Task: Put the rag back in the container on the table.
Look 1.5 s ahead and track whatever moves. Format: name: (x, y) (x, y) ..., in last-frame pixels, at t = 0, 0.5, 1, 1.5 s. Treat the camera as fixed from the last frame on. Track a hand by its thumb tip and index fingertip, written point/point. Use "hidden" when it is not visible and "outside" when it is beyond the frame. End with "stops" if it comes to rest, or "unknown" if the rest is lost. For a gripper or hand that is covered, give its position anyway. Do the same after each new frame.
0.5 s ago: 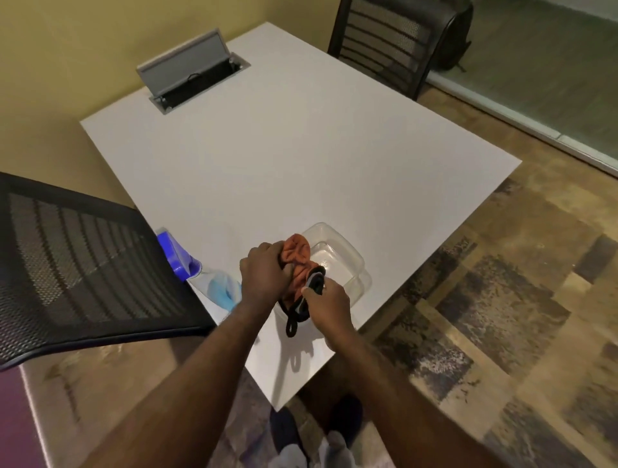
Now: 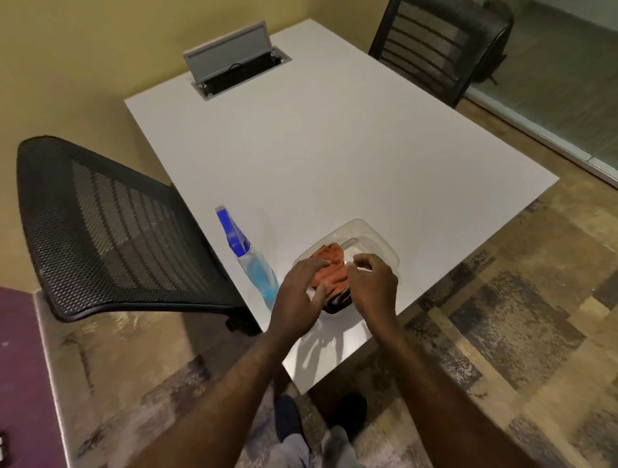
spray bottle with blue nozzle: (251, 262) (251, 262) (248, 255) (310, 199)
left hand: (326, 281)/(325, 265) (263, 284)/(232, 256) (253, 270)/(246, 251) (321, 234)/(299, 198)
right hand: (352, 261)/(353, 257) (229, 265)/(261, 237) (227, 254)/(244, 233) (293, 196)/(312, 182)

